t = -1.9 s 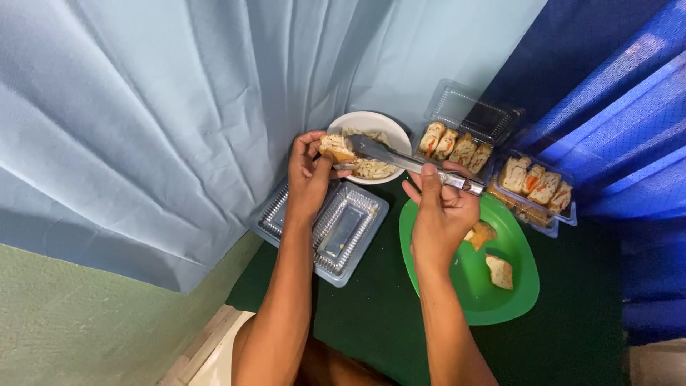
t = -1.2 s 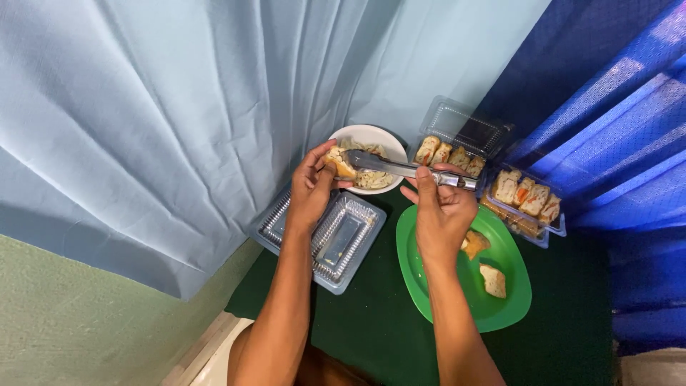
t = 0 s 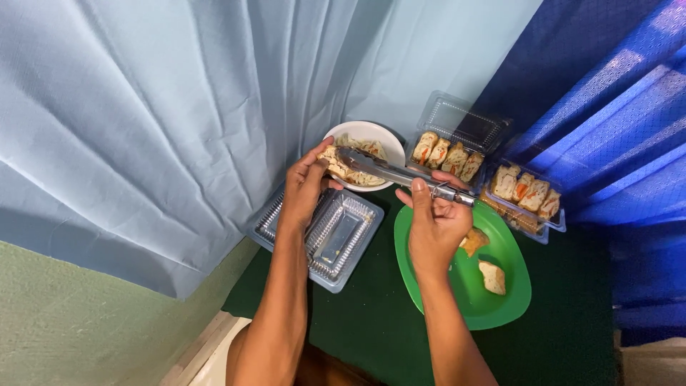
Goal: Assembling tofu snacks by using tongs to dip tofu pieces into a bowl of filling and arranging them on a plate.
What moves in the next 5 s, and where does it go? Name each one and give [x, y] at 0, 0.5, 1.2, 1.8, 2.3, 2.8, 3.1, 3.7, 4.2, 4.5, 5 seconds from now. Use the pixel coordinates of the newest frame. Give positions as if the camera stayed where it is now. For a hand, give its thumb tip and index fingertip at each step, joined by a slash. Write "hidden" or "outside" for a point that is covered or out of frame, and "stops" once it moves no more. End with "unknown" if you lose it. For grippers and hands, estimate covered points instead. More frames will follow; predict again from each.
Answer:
metal tongs: [403, 177] [403, 177] [427, 147] [408, 136] [394, 148] [388, 142] [394, 142] [411, 146] [409, 153] [401, 147] [422, 134]
stuffed fried tofu piece: [336, 163] [336, 162] [327, 155] [330, 150] [331, 150] [336, 148] [342, 140] [356, 124] [340, 138] [339, 140] [336, 143]
left hand: [325, 161]/[332, 138] [327, 162]/[332, 139] [328, 168]/[320, 134] [328, 159]/[323, 139] [329, 159]/[324, 140] [336, 157]/[326, 138] [343, 151]/[332, 131] [356, 135]/[352, 113] [338, 148]/[332, 129] [335, 151]/[330, 131] [332, 154]/[327, 135]
right hand: [419, 179]/[435, 175] [416, 178]/[433, 173] [423, 143]/[450, 136] [417, 125]/[425, 125] [406, 134]/[413, 142] [377, 148]/[387, 128] [390, 147]/[406, 130] [413, 151]/[429, 136] [400, 153]/[420, 138] [398, 146]/[416, 133] [420, 135]/[440, 125]

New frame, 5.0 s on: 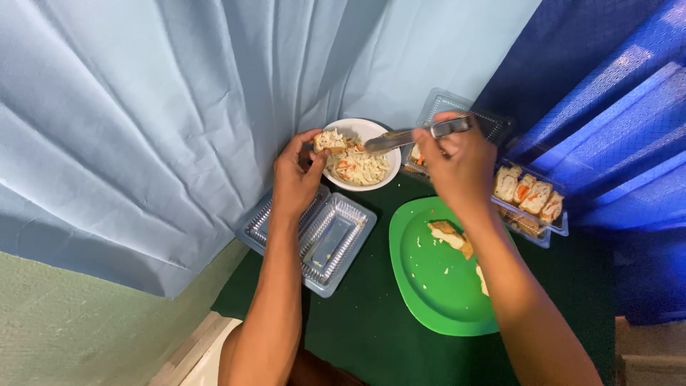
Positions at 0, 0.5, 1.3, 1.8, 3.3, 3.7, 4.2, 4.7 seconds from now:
metal tongs: [418, 134] [427, 136] [413, 150] [433, 144] [439, 137] [436, 138] [424, 154] [416, 143]
stuffed fried tofu piece: [330, 142] [329, 143] [334, 157] [337, 145] [337, 143] [332, 158] [333, 161] [340, 162]
left hand: [327, 153]/[321, 133] [326, 155]/[319, 133] [333, 167]/[331, 142] [333, 158]/[326, 136] [338, 154]/[328, 134] [327, 170]/[329, 145] [332, 169]/[331, 144] [334, 173]/[334, 146]
right hand: [416, 135]/[437, 124] [432, 137]/[445, 130] [437, 149]/[450, 137] [457, 142]/[469, 136] [445, 134]/[456, 127] [468, 138]/[474, 129] [446, 149]/[455, 140] [437, 144]/[449, 133]

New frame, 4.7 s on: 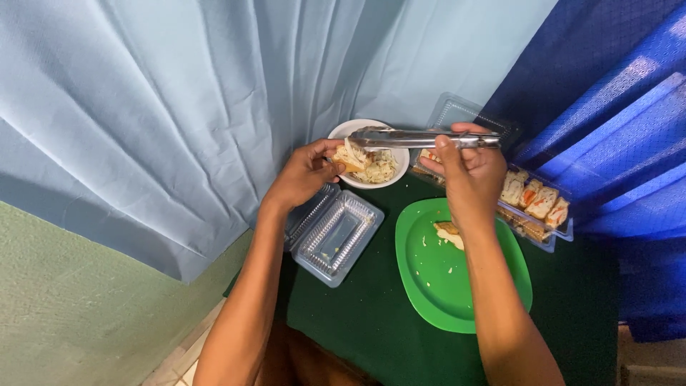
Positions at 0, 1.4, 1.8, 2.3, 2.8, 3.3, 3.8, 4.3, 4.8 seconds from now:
metal tongs: [423, 139] [421, 147] [429, 142] [421, 147] [436, 140] [418, 146] [448, 133] [413, 129] [403, 132]
stuffed fried tofu piece: [349, 158] [351, 160] [351, 159] [350, 158] [352, 156] [353, 163] [341, 147] [342, 140] [341, 140]
left hand: [344, 167]/[345, 142] [349, 167]/[347, 143] [348, 167]/[345, 143] [347, 167]/[345, 143] [346, 165]/[342, 141] [352, 166]/[350, 144] [335, 157]/[330, 135] [337, 150]/[329, 131] [335, 150]/[327, 132]
right hand: [444, 140]/[457, 131] [431, 146]/[446, 133] [441, 141]/[455, 130] [428, 144]/[443, 132] [448, 138]/[462, 126] [424, 145]/[439, 132] [456, 129]/[471, 121] [402, 131]/[418, 115] [413, 126]/[417, 120]

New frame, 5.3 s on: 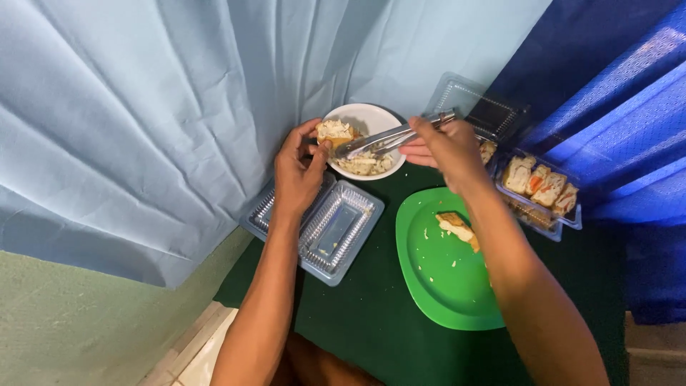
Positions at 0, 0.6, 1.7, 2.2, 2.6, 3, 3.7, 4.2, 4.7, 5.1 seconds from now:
metal tongs: [392, 137] [398, 142] [410, 131] [429, 122] [432, 126] [424, 131] [422, 131] [408, 170] [440, 160] [434, 146]
stuffed fried tofu piece: [334, 133] [334, 134] [333, 136] [336, 138] [337, 139] [339, 143] [343, 149] stops
left hand: [328, 143]/[320, 124] [327, 144]/[318, 124] [327, 146]/[318, 126] [330, 150]/[318, 131] [332, 151]/[318, 132] [335, 154]/[322, 133] stops
right hand: [414, 120]/[416, 133] [397, 150]/[404, 130] [422, 129]/[433, 122] [467, 117]/[464, 114] [465, 123]/[463, 118] [449, 125]/[455, 119] [447, 124]/[451, 119] [406, 190]/[423, 172] [449, 172]/[462, 157] [472, 148]/[469, 141]

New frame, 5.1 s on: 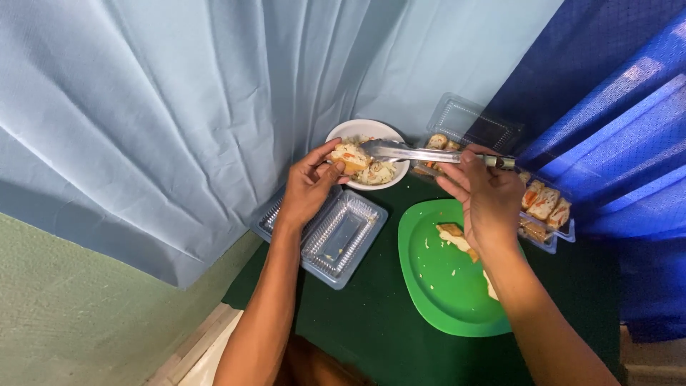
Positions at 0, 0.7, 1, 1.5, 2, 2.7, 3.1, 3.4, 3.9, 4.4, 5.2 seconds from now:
metal tongs: [434, 155] [429, 157] [426, 159] [428, 147] [423, 158] [443, 141] [403, 144] [426, 139] [411, 140] [434, 133] [435, 133]
stuffed fried tofu piece: [349, 159] [351, 163] [353, 166] [354, 164] [350, 162] [345, 152] [337, 145] stops
left hand: [342, 165]/[338, 140] [342, 165]/[334, 135] [341, 165]/[336, 138] [344, 166]/[337, 138] [349, 169]/[340, 140] [339, 161]/[331, 141] [334, 154]/[322, 135] stops
right hand: [469, 158]/[467, 152] [464, 157]/[464, 149] [455, 158]/[456, 152] [462, 147]/[464, 140] [454, 154]/[452, 154] [472, 139]/[476, 140] [412, 142]/[419, 135] [440, 130]/[451, 130] [413, 140]/[424, 130] [446, 131]/[459, 124] [447, 129]/[457, 125]

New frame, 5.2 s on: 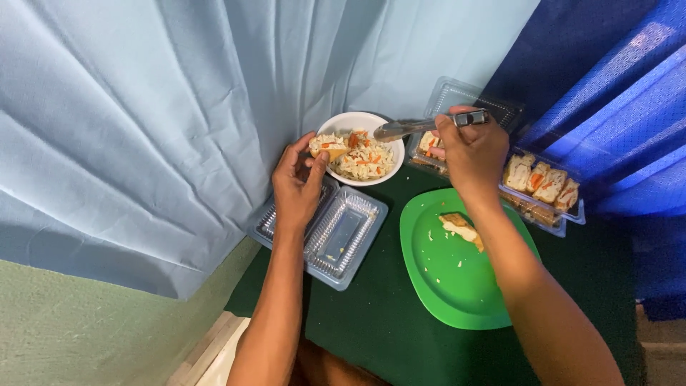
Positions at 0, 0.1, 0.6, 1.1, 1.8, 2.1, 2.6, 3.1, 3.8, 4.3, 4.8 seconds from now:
metal tongs: [428, 124] [431, 123] [433, 121] [422, 129] [415, 127] [415, 131] [417, 129] [428, 123] [417, 140] stops
stuffed fried tofu piece: [328, 147] [329, 146] [327, 146] [333, 155] [339, 157] [340, 159] [342, 160] [342, 158] [337, 163] [342, 166] [342, 167]
left hand: [325, 156]/[313, 137] [324, 156]/[312, 137] [321, 157]/[304, 133] [329, 161]/[315, 133] [333, 164]/[323, 136] [334, 163]/[324, 135] [334, 165]/[324, 136] [333, 165]/[323, 136] [328, 163]/[321, 136] [331, 167]/[329, 142] [333, 169]/[331, 144]
right hand: [439, 119]/[450, 114] [442, 117]/[454, 112] [451, 114]/[458, 110] [446, 123]/[451, 113] [441, 120]/[449, 112] [441, 123]/[446, 115] [449, 121]/[451, 114] [466, 110]/[463, 109] [455, 128]/[451, 123] [446, 129]/[440, 138] [446, 129]/[443, 129]

